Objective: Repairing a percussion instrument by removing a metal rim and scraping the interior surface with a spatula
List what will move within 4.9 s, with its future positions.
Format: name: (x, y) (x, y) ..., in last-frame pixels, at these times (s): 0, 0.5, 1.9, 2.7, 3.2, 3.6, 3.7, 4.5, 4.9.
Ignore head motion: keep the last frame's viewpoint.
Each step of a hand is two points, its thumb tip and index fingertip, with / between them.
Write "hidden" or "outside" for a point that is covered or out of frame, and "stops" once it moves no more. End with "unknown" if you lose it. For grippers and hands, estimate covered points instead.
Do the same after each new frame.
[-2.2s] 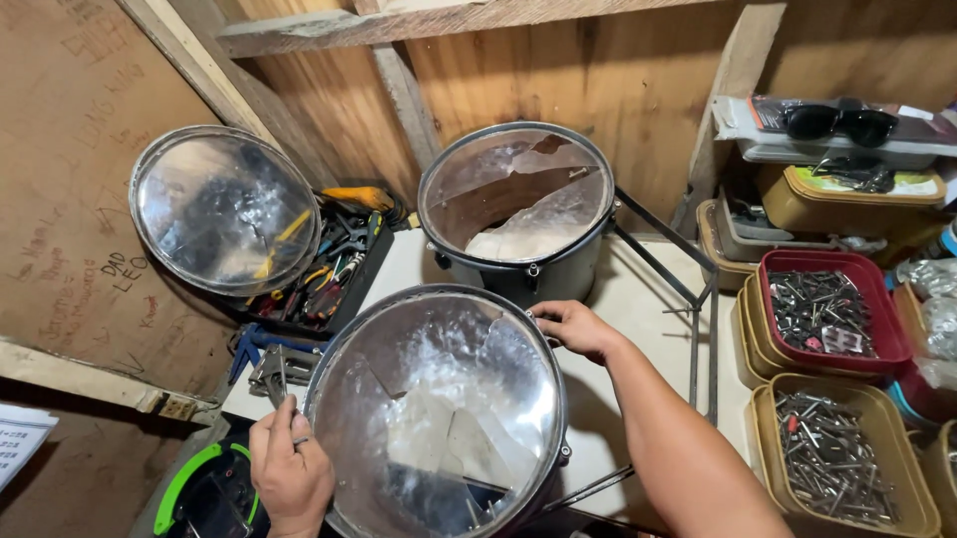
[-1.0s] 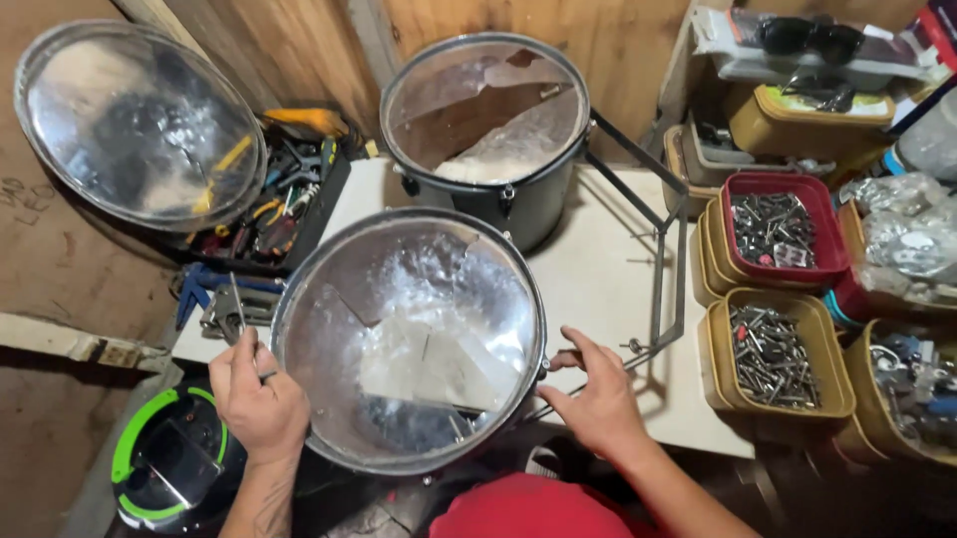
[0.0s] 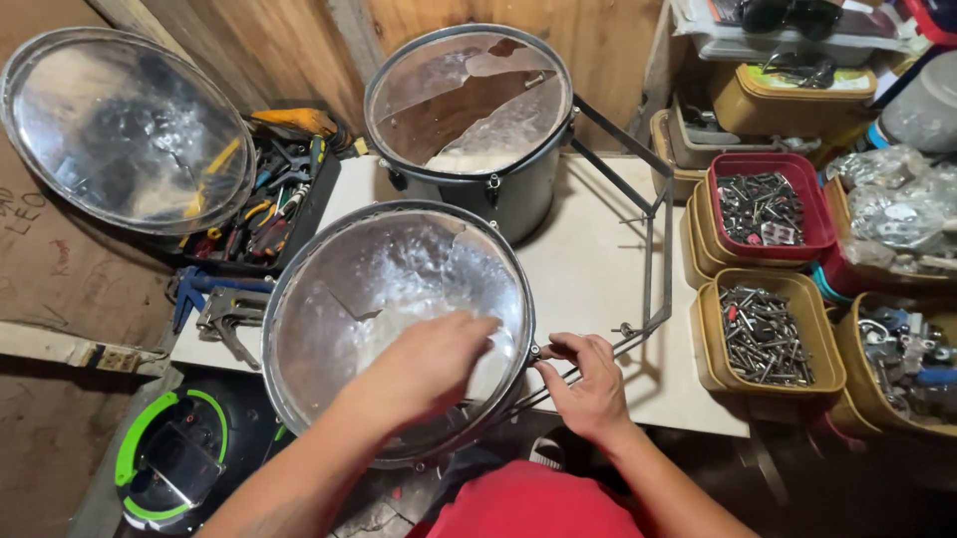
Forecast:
metal hex key: hidden hidden (468, 286) (488, 350) (548, 350) (511, 308) (504, 315) (548, 360) (408, 287)
left hand: (479, 349)/(483, 335) (531, 353)/(498, 358) (531, 353)/(531, 334) (434, 363)/(454, 344) (642, 384)/(633, 382) (515, 268)/(484, 270) (497, 280)/(474, 289) (558, 398)/(555, 380) (433, 283)/(413, 243)
right hand: (539, 365)/(553, 339) (546, 372)/(549, 338) (547, 370)/(541, 345) (534, 393)/(540, 379) (543, 402)/(544, 370) (540, 367)/(562, 313) (540, 368)/(559, 313) (542, 363)/(560, 317) (538, 362)/(553, 319)

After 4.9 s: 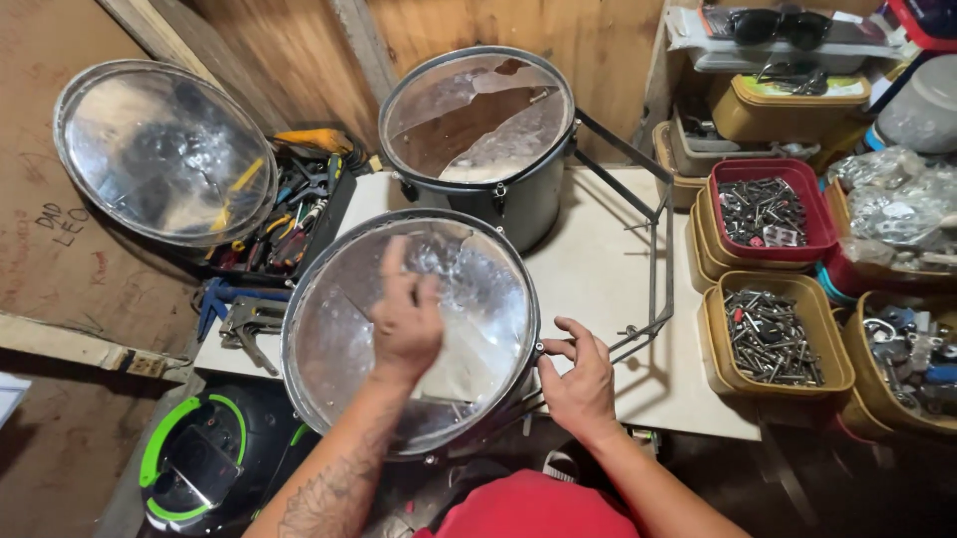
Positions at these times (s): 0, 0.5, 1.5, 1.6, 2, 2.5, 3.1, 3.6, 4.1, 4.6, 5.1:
metal hex key: (416, 288) (431, 275) (457, 285) (458, 284) (461, 286) (456, 285) (463, 285) (468, 290) (472, 289) (477, 293) (479, 294)
left hand: (440, 285)/(421, 248) (438, 291)/(429, 261) (459, 304)/(454, 271) (460, 305)/(454, 272) (463, 305)/(458, 273) (459, 306)/(455, 274) (464, 309)/(461, 277) (467, 313)/(464, 282) (469, 312)/(469, 284) (469, 313)/(477, 288) (470, 314)/(478, 289)

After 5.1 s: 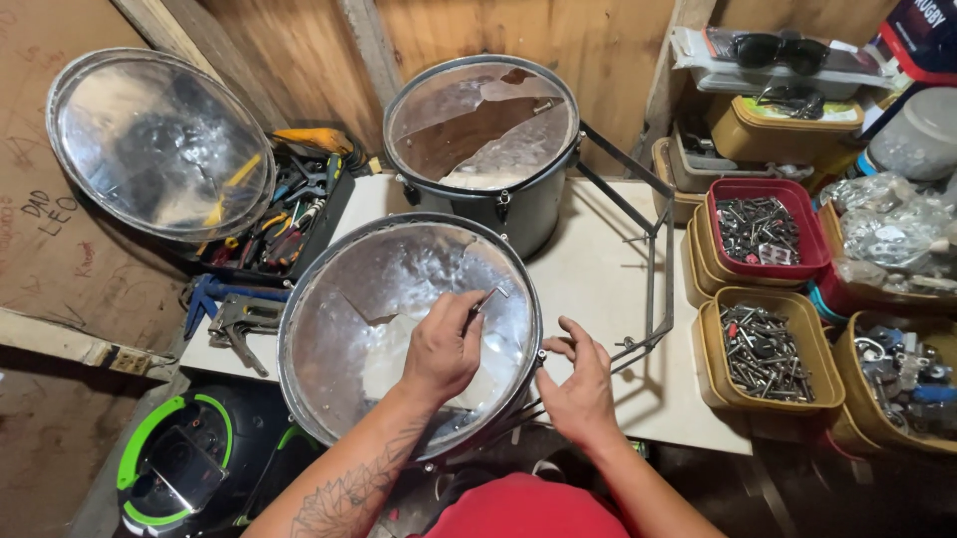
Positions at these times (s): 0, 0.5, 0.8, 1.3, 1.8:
metal hex key: (486, 299) (493, 302) (476, 298) (544, 303) (553, 342)
left hand: (476, 318)/(485, 293) (479, 321)/(488, 297) (476, 312)/(475, 288) (535, 330)/(523, 323) (539, 363)/(545, 339)

